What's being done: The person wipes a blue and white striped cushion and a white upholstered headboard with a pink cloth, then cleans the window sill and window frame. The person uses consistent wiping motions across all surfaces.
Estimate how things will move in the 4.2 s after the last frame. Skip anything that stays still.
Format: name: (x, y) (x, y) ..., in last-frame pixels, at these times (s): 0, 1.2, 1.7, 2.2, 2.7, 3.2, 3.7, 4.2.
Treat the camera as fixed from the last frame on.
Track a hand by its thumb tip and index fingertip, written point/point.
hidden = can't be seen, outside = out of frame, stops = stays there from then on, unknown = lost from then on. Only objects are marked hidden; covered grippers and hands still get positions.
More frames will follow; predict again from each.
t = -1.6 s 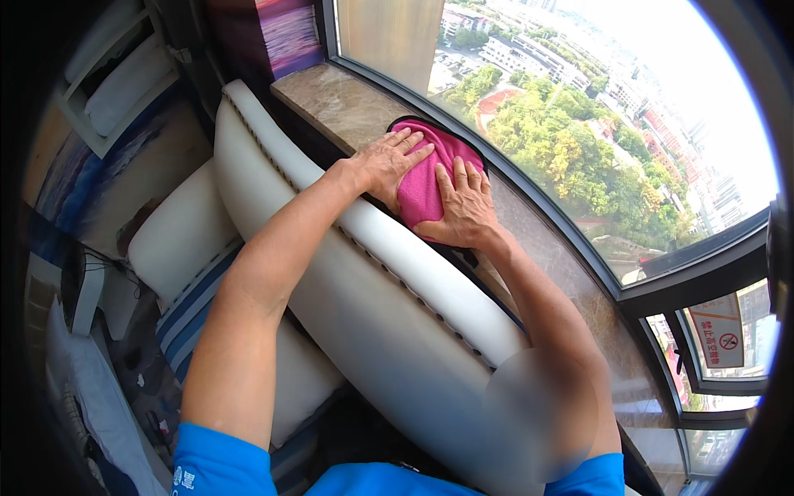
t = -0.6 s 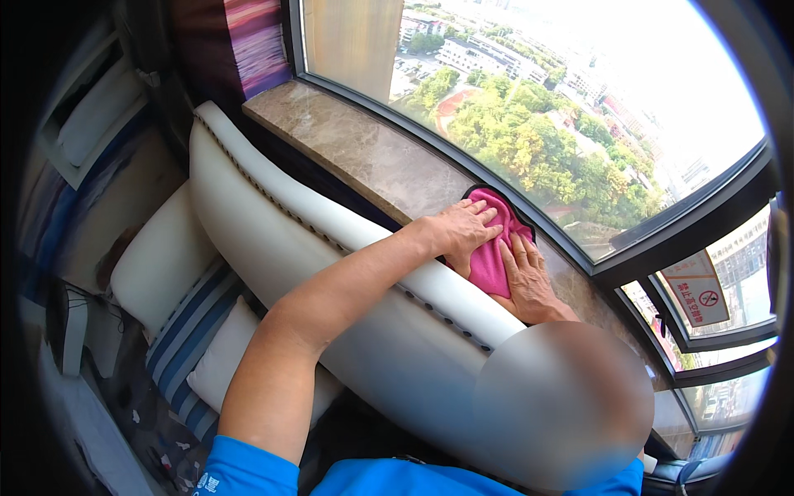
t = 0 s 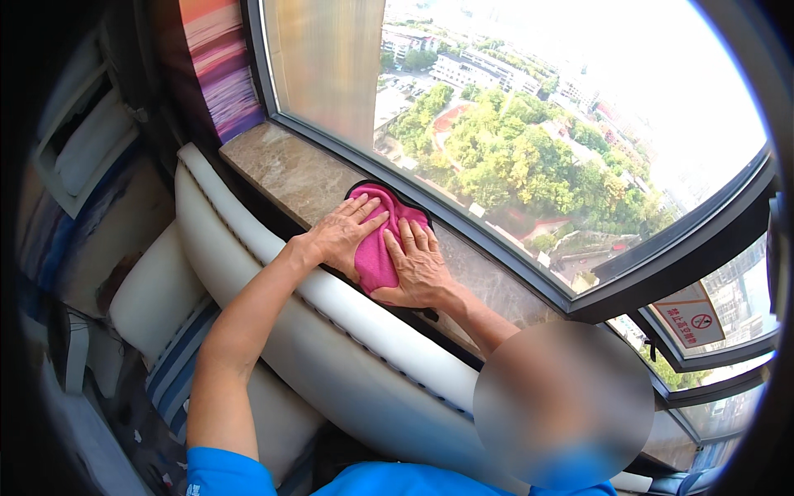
pink cloth with black trim: (382, 238) (375, 239) (454, 290) (467, 267) (479, 256) (491, 267) (461, 243) (441, 226)
left hand: (359, 277)/(385, 212) (357, 279)/(377, 215) (430, 332)/(452, 267) (448, 281)/(466, 261) (461, 257)/(471, 241) (477, 276)/(486, 255) (444, 236)/(446, 232) (430, 229)/(430, 223)
right hand: (374, 293)/(390, 228) (365, 288)/(382, 230) (440, 344)/(457, 289) (490, 292)/(489, 280) (496, 280)/(496, 261) (507, 291)/(505, 269) (477, 273)/(477, 245) (452, 256)/(453, 230)

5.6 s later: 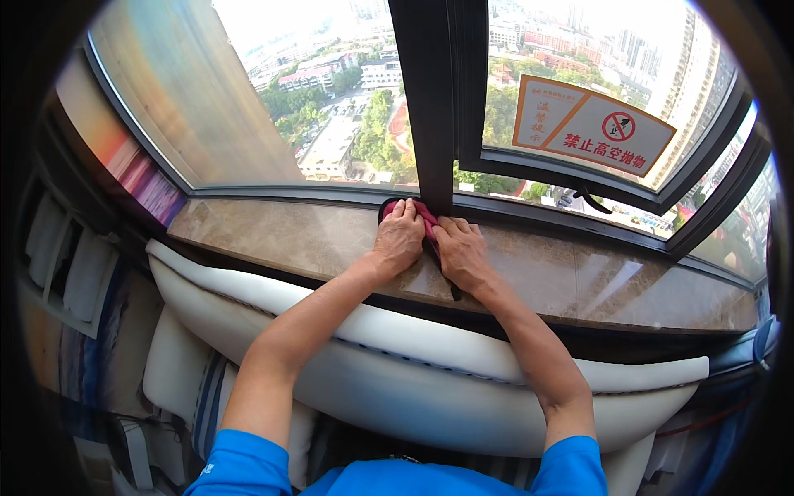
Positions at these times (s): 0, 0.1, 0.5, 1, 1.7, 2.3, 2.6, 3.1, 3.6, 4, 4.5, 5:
pink cloth with black trim: (422, 219) (428, 227) (428, 231) (460, 230) (438, 216) (443, 172) (442, 183) (440, 173) (436, 98) (456, 74) (430, 85) (438, 115)
left hand: (414, 231)/(412, 212) (413, 233)/(411, 214) (412, 232)/(412, 223) (451, 242)/(455, 231) (425, 217)/(424, 208) (429, 181)/(430, 160) (431, 189)/(431, 169) (433, 182)/(430, 154) (446, 120)/(419, 69) (442, 97)/(411, 41) (429, 99)/(393, 52) (429, 123)/(416, 86)
right hand: (441, 241)/(438, 230) (458, 243)/(454, 233) (459, 245)/(450, 234) (496, 230)/(494, 223) (469, 213)/(471, 211) (478, 167)/(477, 161) (476, 187)/(478, 181) (480, 181)/(480, 176) (489, 100)/(488, 94) (517, 99)/(516, 93) (465, 100)/(486, 88) (465, 118)/(481, 106)

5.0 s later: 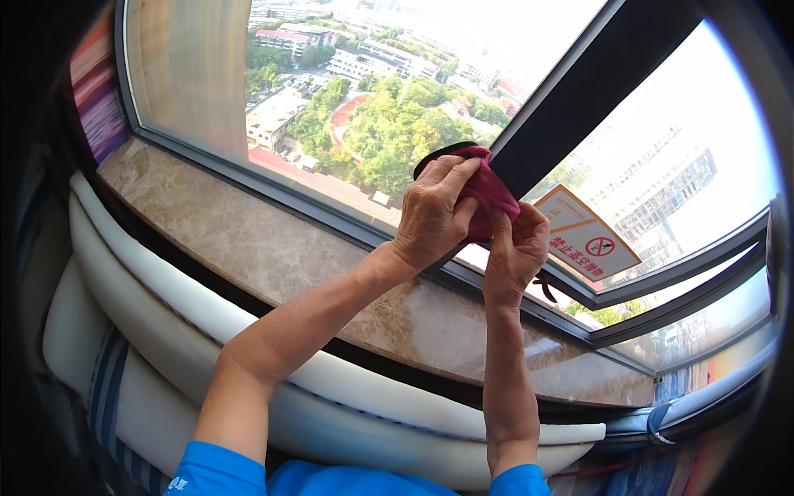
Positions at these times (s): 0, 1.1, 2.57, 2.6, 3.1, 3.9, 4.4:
pink cloth with black trim: (481, 191) (502, 181) (437, 278) (440, 278) (435, 279) (435, 277) (464, 221)
left hand: (471, 195)/(481, 155) (478, 177)/(491, 143) (421, 286)/(438, 269) (423, 287)/(440, 269) (428, 303)/(444, 276) (425, 290)/(439, 272) (451, 239)/(475, 233)
right hand: (503, 205)/(520, 199) (517, 197)/(528, 191) (437, 271)/(435, 268) (437, 271)/(436, 267) (443, 277)/(434, 257) (446, 269)/(438, 256) (476, 203)/(472, 194)

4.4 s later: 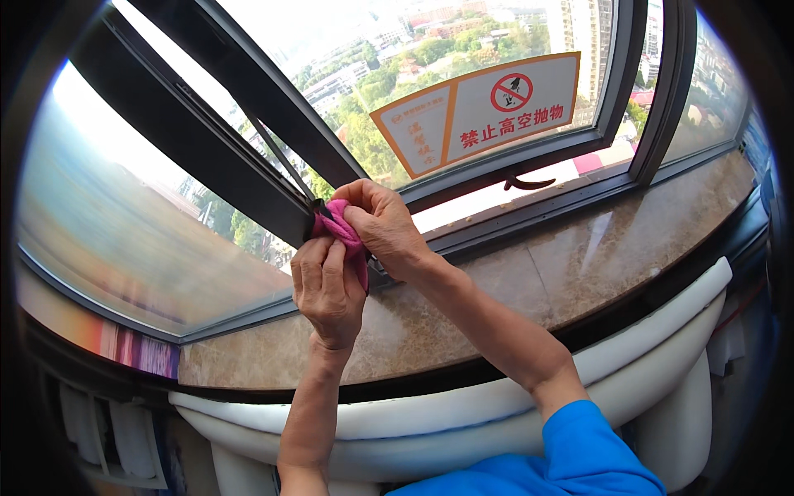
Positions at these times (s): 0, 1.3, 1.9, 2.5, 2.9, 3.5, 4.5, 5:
pink cloth with black trim: (341, 236) (230, 137) (425, 265) (433, 265) (501, 240) (478, 250) (518, 228) (518, 235)
left hand: (346, 258)/(346, 243) (237, 164)/(220, 136) (420, 280)/(419, 257) (423, 267)/(425, 256) (485, 254)/(487, 230) (460, 255)/(465, 238) (516, 236)/(512, 231) (520, 240)/(516, 233)
right hand: (342, 209)/(333, 206) (243, 105)/(235, 103) (442, 251)/(435, 248) (454, 255)/(448, 250) (514, 230)/(509, 228) (494, 243)/(492, 238) (533, 227)/(524, 219) (534, 228)/(526, 222)

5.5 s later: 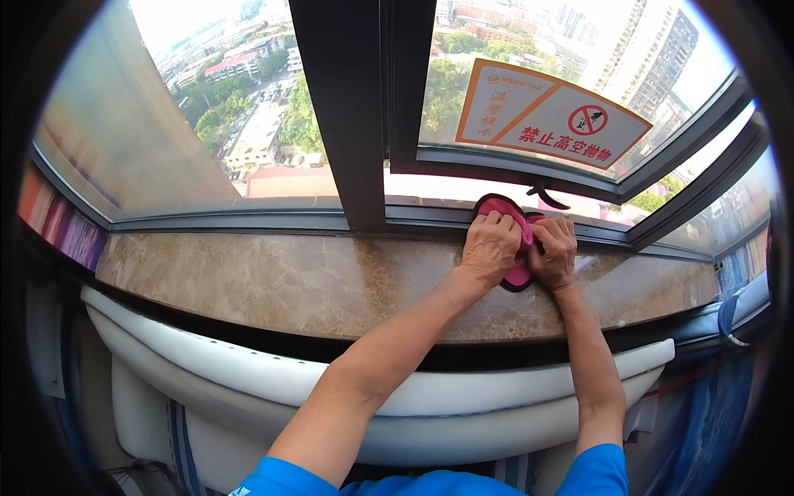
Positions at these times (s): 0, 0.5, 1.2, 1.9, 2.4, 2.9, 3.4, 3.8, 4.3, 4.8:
pink cloth with black trim: (517, 238) (542, 238) (545, 235) (545, 236) (588, 246) (601, 255) (656, 220) (632, 237) (668, 216) (692, 188)
left hand: (505, 245)/(510, 235) (525, 237)/(535, 223) (527, 231)/(541, 218) (531, 240)/(542, 226) (578, 253)/(584, 234) (605, 257)/(604, 238) (655, 227)/(656, 205) (633, 237)/(639, 219) (669, 215)/(672, 190) (690, 186)/(693, 172)
right hand: (533, 239)/(530, 229) (562, 240)/(561, 226) (564, 240)/(565, 230) (564, 246)/(564, 231) (600, 253)/(602, 240) (617, 263)/(615, 259) (661, 231)/(665, 222) (640, 238)/(643, 234) (672, 217)/(680, 210) (697, 195)/(705, 185)

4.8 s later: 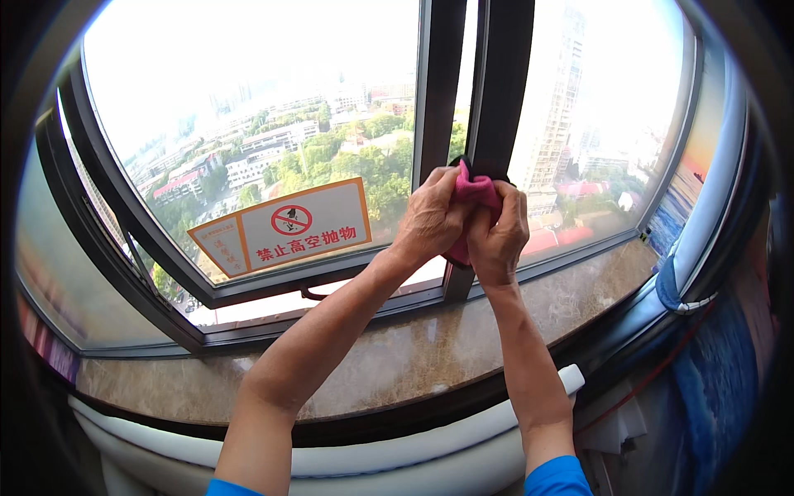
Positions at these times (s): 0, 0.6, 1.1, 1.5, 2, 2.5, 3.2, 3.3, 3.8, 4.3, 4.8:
pink cloth with black trim: (473, 198) (430, 168) (425, 240) (400, 259) (351, 274) (377, 268) (240, 299) (251, 295) (381, 298) (455, 309) (490, 299)
left hand: (468, 198)/(469, 179) (434, 182)/(442, 162) (416, 245)/(421, 230) (391, 270)/(396, 257) (340, 286)/(345, 270) (362, 278)/(362, 268) (232, 305)/(232, 293) (243, 300)/(243, 290) (372, 312)/(375, 296) (444, 323)/(447, 311) (478, 319)/(484, 305)
right hand: (485, 202)/(490, 183) (396, 212)/(423, 192) (398, 249)/(429, 237) (399, 264)/(417, 251) (359, 285)/(362, 261) (385, 275)/(390, 250) (253, 301)/(251, 291) (261, 297)/(259, 286) (403, 302)/(398, 294) (482, 312)/(482, 307) (498, 293)/(498, 287)

